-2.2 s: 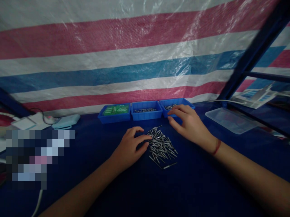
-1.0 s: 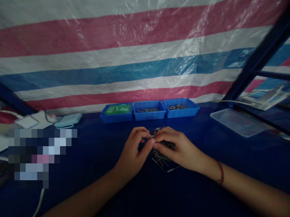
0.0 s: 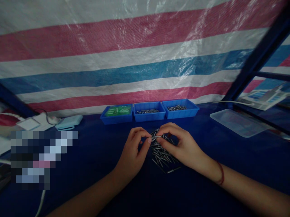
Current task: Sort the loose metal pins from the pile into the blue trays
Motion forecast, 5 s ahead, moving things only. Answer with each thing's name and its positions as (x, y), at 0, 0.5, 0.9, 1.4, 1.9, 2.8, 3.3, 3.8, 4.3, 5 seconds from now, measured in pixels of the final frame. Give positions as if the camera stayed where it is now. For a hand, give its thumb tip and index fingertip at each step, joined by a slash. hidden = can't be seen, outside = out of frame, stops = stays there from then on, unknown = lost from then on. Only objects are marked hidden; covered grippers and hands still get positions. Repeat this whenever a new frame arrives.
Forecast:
thin metal pin: (155, 137) (174, 111) hidden hidden hidden hidden hidden hidden hidden hidden
thin metal pin: hidden hidden hidden hidden (153, 143) (154, 140) (153, 139) (157, 138) (185, 107) hidden
left hand: (149, 139)/(152, 138) (151, 140)/(153, 132) (145, 138)/(151, 138) (147, 141)/(147, 142) (150, 143)/(152, 144) (151, 140)/(154, 140) (151, 140)/(154, 139) (153, 141)/(155, 144) (150, 141)/(153, 137) (149, 143)/(150, 145)
right hand: (159, 138)/(157, 138) (177, 113)/(175, 114) (181, 112)/(179, 112) (167, 129)/(164, 129) (158, 144)/(155, 146) (157, 143)/(155, 149) (159, 143)/(156, 146) (162, 142)/(160, 143) (187, 107)/(187, 105) (162, 140)/(159, 140)

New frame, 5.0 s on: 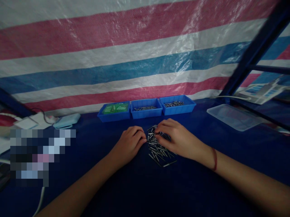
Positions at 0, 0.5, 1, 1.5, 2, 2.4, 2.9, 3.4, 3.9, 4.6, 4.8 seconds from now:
thin metal pin: hidden (149, 142) (148, 135) (149, 136) (150, 133) (152, 133) (178, 101) hidden hidden hidden hidden
left hand: (146, 140)/(146, 141) (145, 140)/(147, 142) (148, 137)/(147, 134) (146, 136)/(147, 137) (146, 135)/(147, 135) (147, 136)/(148, 138) (147, 137)/(147, 129) (155, 155)/(159, 147) (154, 148)/(156, 148) (148, 138)/(151, 140) (146, 135)/(148, 138)
right hand: (158, 136)/(155, 136) (153, 143)/(150, 144) (152, 138)/(149, 139) (151, 139)/(148, 140) (155, 135)/(153, 135) (156, 134)/(154, 134) (181, 103)/(181, 101) (168, 120)/(166, 121) (164, 133)/(160, 130) (157, 136)/(151, 134) (153, 139)/(150, 140)

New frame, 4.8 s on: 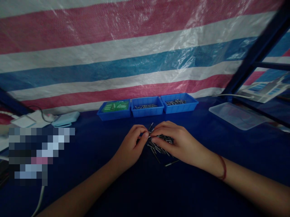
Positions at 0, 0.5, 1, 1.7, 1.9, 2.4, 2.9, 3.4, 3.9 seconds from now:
thin metal pin: (150, 135) (151, 135) (150, 136) (147, 134) (160, 113) hidden hidden hidden hidden
left hand: (147, 133)/(150, 137) (151, 137)/(155, 138) (152, 139)/(155, 138) (148, 135)/(148, 134) (145, 133)/(146, 128) (142, 130)/(146, 126) (147, 135)/(149, 131) (147, 134)/(150, 128) (146, 133)/(149, 131)
right hand: (155, 138)/(152, 140) (154, 136)/(153, 138) (155, 135)/(153, 137) (154, 137)/(151, 141) (168, 115)/(165, 119) (175, 110)/(173, 107) (159, 127)/(152, 127) (160, 124)/(157, 127) (153, 134)/(151, 137)

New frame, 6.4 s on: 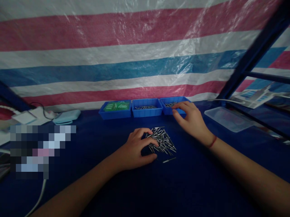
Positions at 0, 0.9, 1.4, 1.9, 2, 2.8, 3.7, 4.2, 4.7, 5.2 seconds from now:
thin metal pin: hidden (156, 140) (153, 136) (152, 134) (152, 135) (154, 131) (174, 99) hidden hidden hidden
thin metal pin: (169, 160) (169, 160) (169, 160) (169, 160) (169, 160) (169, 160) (169, 160) (169, 160) (170, 153) (152, 133)
left hand: (155, 156)/(158, 147) (155, 142)/(156, 142) (150, 135)/(152, 137) (150, 133)/(153, 139) (151, 135)/(155, 138) (150, 136)/(153, 133) (146, 131)/(145, 124) (152, 146)/(157, 142) (164, 152)/(164, 152) (150, 135)/(153, 138)
right hand: (175, 111)/(172, 110) (154, 144)/(151, 150) (155, 140)/(154, 145) (156, 136)/(156, 137) (156, 136)/(156, 137) (158, 134)/(155, 134) (177, 104)/(176, 104) (172, 114)/(169, 112) (166, 122)/(162, 122) (157, 133)/(155, 133)

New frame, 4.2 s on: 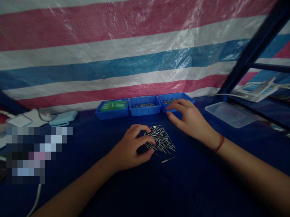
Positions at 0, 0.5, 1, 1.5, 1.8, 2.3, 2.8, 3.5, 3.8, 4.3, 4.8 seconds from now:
thin metal pin: (168, 160) (169, 154) (149, 133) (150, 135) (151, 134) (145, 134) (175, 95) hidden hidden hidden hidden
left hand: (149, 146)/(154, 142) (162, 153)/(162, 153) (146, 136)/(150, 138) (150, 139)/(152, 137) (148, 138)/(151, 137) (146, 138)/(147, 135) (148, 138)/(149, 133) (142, 143)/(145, 143) (144, 139)/(145, 142) (149, 139)/(150, 136) (147, 137)/(149, 135)
right hand: (170, 112)/(167, 110) (163, 121)/(159, 121) (154, 134)/(151, 134) (154, 134)/(152, 135) (154, 134)/(152, 134) (154, 135)/(151, 135) (176, 103)/(174, 103) (163, 125)/(161, 126) (155, 142)/(155, 142) (150, 142)/(149, 147) (149, 144)/(147, 146)

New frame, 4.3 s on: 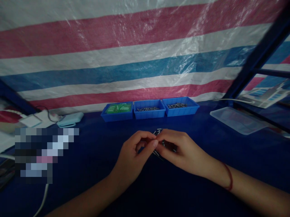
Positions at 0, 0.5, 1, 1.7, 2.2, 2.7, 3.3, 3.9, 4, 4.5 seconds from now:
thin metal pin: (157, 141) (154, 140) (154, 141) (155, 135) (160, 134) (183, 103) hidden hidden hidden hidden
thin metal pin: hidden hidden hidden hidden hidden (146, 139) (147, 138) (157, 140) (157, 141) (156, 138)
left hand: (155, 142)/(156, 140) (152, 140)/(155, 138) (152, 139)/(155, 137) (150, 137)/(153, 134) (153, 138)/(156, 139) (144, 136)/(149, 129) (144, 140)/(148, 140) (161, 142)/(163, 147) (160, 141)/(162, 148) (161, 141)/(162, 146)
right hand: (156, 146)/(155, 150) (155, 147)/(152, 150) (155, 146)/(153, 149) (158, 139)/(156, 139) (164, 134)/(164, 141) (184, 105)/(183, 105) (170, 121)/(166, 122) (160, 137)/(156, 139) (160, 137)/(157, 140) (159, 138)/(158, 142)

